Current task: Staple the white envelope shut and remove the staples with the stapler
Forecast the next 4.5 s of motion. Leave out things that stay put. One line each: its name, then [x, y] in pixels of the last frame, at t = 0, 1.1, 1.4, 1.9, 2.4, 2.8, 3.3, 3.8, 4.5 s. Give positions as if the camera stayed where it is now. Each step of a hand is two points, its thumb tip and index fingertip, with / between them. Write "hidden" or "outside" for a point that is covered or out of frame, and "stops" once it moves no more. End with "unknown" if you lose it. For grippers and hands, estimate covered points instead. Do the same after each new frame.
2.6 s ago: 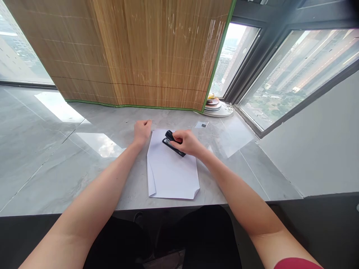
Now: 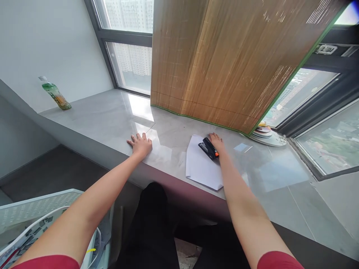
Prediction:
black stapler with orange button: [209, 149] [175, 139] [175, 139] [175, 139] [175, 139] [175, 139] [175, 139] [175, 139] [200, 148]
white paper envelope: [204, 164] [169, 153] [169, 153] [169, 153] [169, 153] [169, 153] [169, 153] [170, 153] [195, 162]
left hand: [148, 139]/[144, 134] [148, 139]/[144, 134] [147, 137]/[143, 134] [147, 136]/[142, 134] [147, 136]/[142, 134] [147, 137]/[143, 135] [147, 137]/[142, 135] [167, 147]/[164, 143] [197, 161]/[188, 148]
right hand: [209, 138]/[207, 135] [204, 139]/[201, 136] [259, 164]/[258, 165] [265, 166]/[263, 169] [288, 169]/[293, 178] [257, 167]/[265, 175] [250, 169]/[247, 170] stops

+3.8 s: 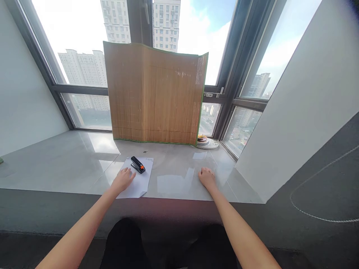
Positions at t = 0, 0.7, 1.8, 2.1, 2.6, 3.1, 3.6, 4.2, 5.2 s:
black stapler with orange button: [137, 165] [161, 167] [180, 167] [180, 167] [180, 167] [180, 168] [179, 168] [180, 168] [181, 165]
white paper envelope: [135, 179] [158, 181] [180, 181] stops
left hand: [132, 176]/[131, 173] [162, 179]/[153, 171] [185, 180]/[173, 171] [172, 179]/[168, 171] [165, 172]/[166, 169] [168, 173]/[166, 169] [168, 173]/[165, 166] [168, 174]/[166, 167] [161, 165]/[160, 161]
right hand: [202, 173]/[201, 175] [201, 172]/[201, 175] [179, 172]/[181, 168] [182, 172]/[182, 167] [188, 165]/[189, 166] [191, 166]/[193, 172] [193, 164]/[191, 169] [182, 173]/[183, 167] [183, 168]/[185, 164]

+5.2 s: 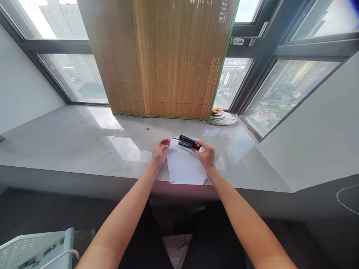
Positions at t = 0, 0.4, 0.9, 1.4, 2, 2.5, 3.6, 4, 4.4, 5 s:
black stapler with orange button: [189, 143] [185, 148] stops
small strip of staples: [148, 129] [148, 129] [148, 129] [148, 129] [148, 129] [148, 129] hidden hidden [165, 136] [170, 144]
small strip of staples: hidden hidden hidden [173, 145] [214, 133] [211, 132] stops
left hand: [165, 143]/[164, 138] [169, 139]/[169, 140] [176, 146]/[175, 140] [177, 148]/[175, 140] [167, 140]/[166, 145] [165, 139]/[164, 144] unknown
right hand: [191, 146]/[194, 142] [187, 153]/[189, 148] [183, 148]/[181, 146] [176, 147]/[173, 149] [215, 133]/[215, 133] [215, 135]/[213, 135] [214, 144]/[213, 146] stops

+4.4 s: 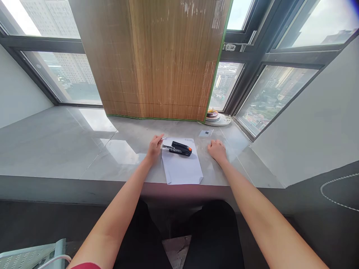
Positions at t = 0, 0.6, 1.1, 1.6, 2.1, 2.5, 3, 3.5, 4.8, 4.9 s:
black stapler with orange button: [181, 149] [181, 149] [181, 149] [181, 149] [181, 149] [181, 148] [181, 148] [192, 140] [200, 133] [200, 133]
small strip of staples: [163, 138] [168, 146] [168, 146] hidden hidden hidden hidden hidden hidden hidden
left hand: [162, 138]/[165, 135] [167, 146]/[170, 147] [167, 146]/[169, 147] [165, 147]/[169, 148] [162, 148]/[164, 145] [165, 149]/[164, 145] [173, 151]/[173, 143] [163, 142]/[163, 143] [190, 146]/[193, 143] [190, 146]/[193, 143]
right hand: [211, 145]/[210, 147] [211, 145]/[210, 147] [211, 145]/[210, 147] [211, 145]/[210, 147] [211, 144]/[211, 147] [181, 155]/[184, 150] [181, 155]/[182, 148] [192, 144]/[193, 139] [200, 135]/[200, 130] [200, 135]/[200, 130]

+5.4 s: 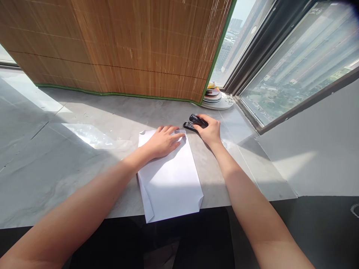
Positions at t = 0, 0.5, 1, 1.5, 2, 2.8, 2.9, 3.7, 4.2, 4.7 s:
white paper envelope: [169, 175] [170, 175] [170, 179] [173, 174] [174, 175] [177, 176] [177, 176] [178, 173] stops
left hand: [179, 142]/[184, 136] [179, 141]/[183, 136] [174, 131]/[179, 128] [172, 126]/[176, 127] [173, 126]/[176, 128] [173, 128]/[175, 128] [173, 128]/[175, 128] [172, 127]/[174, 129] stops
right hand: [194, 125]/[195, 118] [194, 125]/[194, 117] [194, 121]/[195, 113] [184, 130]/[181, 127] [184, 131]/[181, 126] [182, 129]/[183, 125] [183, 129]/[184, 124] [183, 131]/[183, 131] [183, 129]/[183, 128] [181, 131]/[182, 126]

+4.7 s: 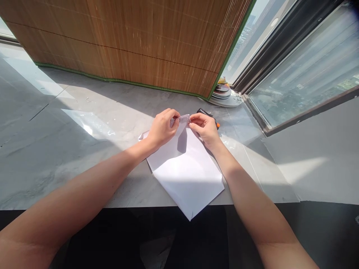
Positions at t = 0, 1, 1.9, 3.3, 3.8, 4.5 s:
white paper envelope: [184, 166] [184, 166] [179, 170] [181, 174] [181, 176] [189, 173]
left hand: [176, 119]/[179, 121] [176, 118]/[179, 120] [186, 120]/[183, 117] [183, 125]/[184, 122] [185, 126]/[184, 127] [184, 123]/[185, 123]
right hand: [187, 125]/[189, 120] [191, 126]/[190, 125] [190, 128]/[187, 126] [190, 127]/[190, 127] [190, 129]/[193, 130] [184, 128]/[188, 124]

